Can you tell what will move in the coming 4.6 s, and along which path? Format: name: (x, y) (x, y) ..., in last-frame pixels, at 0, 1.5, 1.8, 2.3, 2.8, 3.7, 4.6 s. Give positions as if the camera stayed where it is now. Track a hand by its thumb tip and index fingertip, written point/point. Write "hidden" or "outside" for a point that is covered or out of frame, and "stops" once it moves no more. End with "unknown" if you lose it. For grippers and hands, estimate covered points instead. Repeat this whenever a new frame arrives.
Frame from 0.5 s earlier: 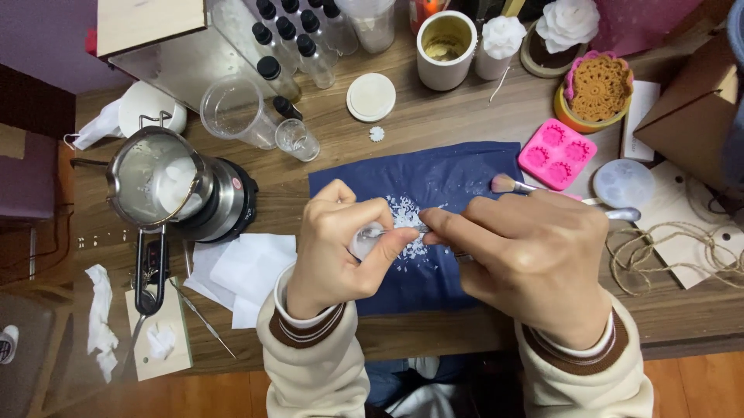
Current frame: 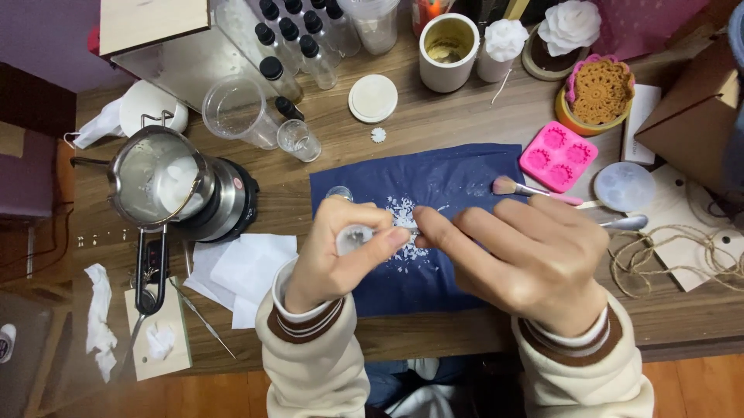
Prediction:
small white wax piece: (355, 240) (362, 221) (397, 231) (327, 147) (330, 163) (343, 171) (359, 206)
thin metal carving tool: (416, 233) (471, 249) (650, 111) (504, 112) (457, 174) (550, 149) (574, 204)
left hand: (407, 230)/(358, 258) (419, 234)/(400, 212) (424, 256)/(437, 217) (295, 138)/(336, 123) (301, 144)/(327, 135) (307, 171)/(361, 201) (392, 209)/(398, 189)
right hand: (443, 222)/(424, 217) (478, 243)/(492, 241) (651, 127)/(604, 128) (532, 137)/(548, 155) (504, 206)/(417, 112) (442, 207)/(443, 200) (538, 224)/(519, 221)

